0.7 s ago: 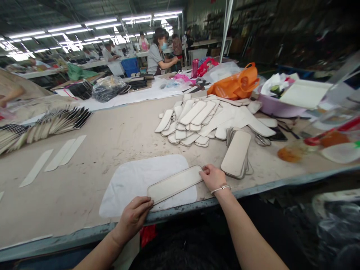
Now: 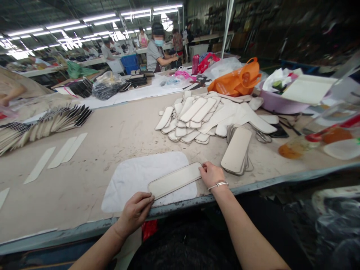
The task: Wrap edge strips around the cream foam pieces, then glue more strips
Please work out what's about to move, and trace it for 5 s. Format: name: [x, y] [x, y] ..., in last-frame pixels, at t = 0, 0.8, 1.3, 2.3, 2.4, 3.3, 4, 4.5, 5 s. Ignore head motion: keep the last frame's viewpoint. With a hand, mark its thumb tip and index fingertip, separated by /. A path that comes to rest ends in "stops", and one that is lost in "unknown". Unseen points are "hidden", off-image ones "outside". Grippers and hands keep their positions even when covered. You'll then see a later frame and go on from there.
cream foam piece with glued strip: [175, 180] [177, 181] [176, 181] [173, 182] [176, 180] [174, 178] [173, 179] [176, 176] [173, 163]
left hand: [150, 203]/[155, 199] [149, 192]/[152, 189] [149, 194]/[152, 190] [150, 194]/[152, 192] [151, 194]/[153, 191] [188, 200]/[185, 178] [155, 206]/[157, 186] [161, 193]/[163, 182] [173, 161]/[170, 164]
right hand: [201, 167]/[202, 167] [201, 168]/[202, 168] [201, 168]/[201, 168] [178, 183]/[180, 166] [162, 204]/[161, 180] [192, 180]/[195, 165] [191, 180]/[196, 165] [192, 179]/[196, 164] [225, 169]/[228, 153]

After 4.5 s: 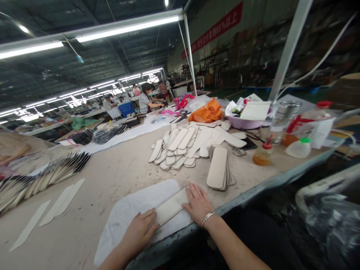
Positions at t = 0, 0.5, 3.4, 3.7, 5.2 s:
cream foam piece with glued strip: [172, 205] [166, 192] [173, 145] stops
dark-edged cream foam piece: [217, 167] [217, 167] [180, 202] stops
left hand: [156, 227]/[158, 214] [162, 189]/[161, 193] unknown
right hand: [182, 204]/[186, 188] [209, 187]/[208, 172] [178, 210]/[177, 203] [181, 198]/[178, 196] [186, 191]/[193, 177]

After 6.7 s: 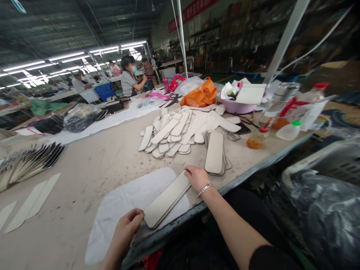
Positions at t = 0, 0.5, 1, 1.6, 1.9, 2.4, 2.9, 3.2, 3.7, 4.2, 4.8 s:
left hand: [144, 214]/[144, 219] [145, 215]/[147, 219] [148, 213]/[147, 220] [149, 213]/[147, 219] [149, 213]/[147, 219] [146, 218]/[145, 214] [145, 233]/[151, 225] [145, 233]/[152, 225] [146, 233]/[152, 225] [147, 233]/[153, 225] [149, 233]/[154, 224]
right hand: [186, 172]/[185, 171] [188, 172]/[187, 165] [187, 173]/[188, 166] [188, 173]/[188, 165] [188, 173]/[188, 164] [188, 172]/[188, 165] [188, 172]/[189, 164] [188, 172]/[188, 165] [189, 171]/[188, 165] [191, 169]/[193, 160] [161, 219]/[161, 195]

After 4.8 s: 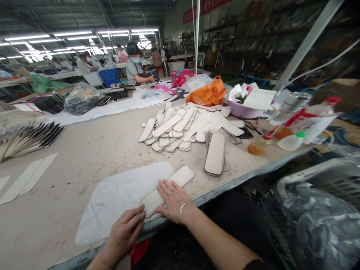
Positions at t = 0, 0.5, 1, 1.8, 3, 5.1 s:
left hand: [141, 222]/[146, 215] [140, 222]/[146, 216] [140, 222]/[146, 217] [140, 220]/[145, 218] [115, 193]/[126, 187] [217, 162]/[211, 152]
right hand: [154, 210]/[157, 187] [174, 187]/[179, 171] [148, 230]/[147, 205] [181, 184]/[183, 171] [176, 190]/[175, 182] [180, 202]/[178, 198]

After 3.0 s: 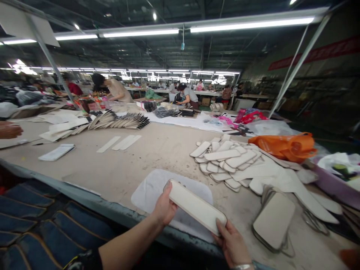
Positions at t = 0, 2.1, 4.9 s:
dark-edged cream foam piece: [197, 207] hidden [234, 177]
thin cream strip: [197, 207] hidden [234, 177]
dark-edged cream foam piece: [274, 219] [277, 213] [194, 208]
thin cream strip: [123, 143] hidden [159, 168]
thin cream strip: [130, 142] [130, 142] [155, 177]
left hand: [173, 184]/[179, 185] [276, 229]/[269, 210] [164, 161]/[163, 160]
right hand: [218, 220]/[215, 212] [217, 235]/[213, 230] [207, 221]/[211, 206]

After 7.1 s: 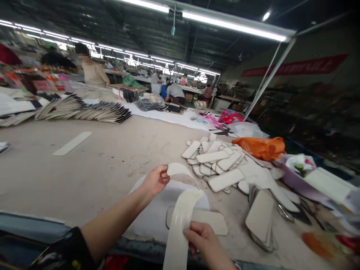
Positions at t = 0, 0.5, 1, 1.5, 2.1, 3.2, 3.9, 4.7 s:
dark-edged cream foam piece: [197, 221] [197, 221] [197, 221] [197, 221] [197, 221] [205, 221] [200, 223] [212, 233]
thin cream strip: [181, 170] [149, 152] [141, 154] [140, 156] [140, 159] [196, 222] [217, 197] [204, 224]
thin cream strip: [181, 225] [181, 197] [176, 183] [178, 183] [174, 183] stops
left hand: [168, 167]/[165, 169] [138, 155]/[137, 152] [131, 153]/[132, 151] [129, 155]/[130, 153] [129, 157]/[132, 155] [177, 216]/[177, 218] [208, 189]/[210, 183] [189, 211]/[188, 209]
right hand: [183, 229]/[187, 244] [184, 196]/[189, 197] [181, 182]/[179, 186] [181, 182]/[182, 180] [180, 180]/[184, 175] [233, 224]/[230, 230] [227, 227]/[225, 214] [236, 224]/[232, 224]

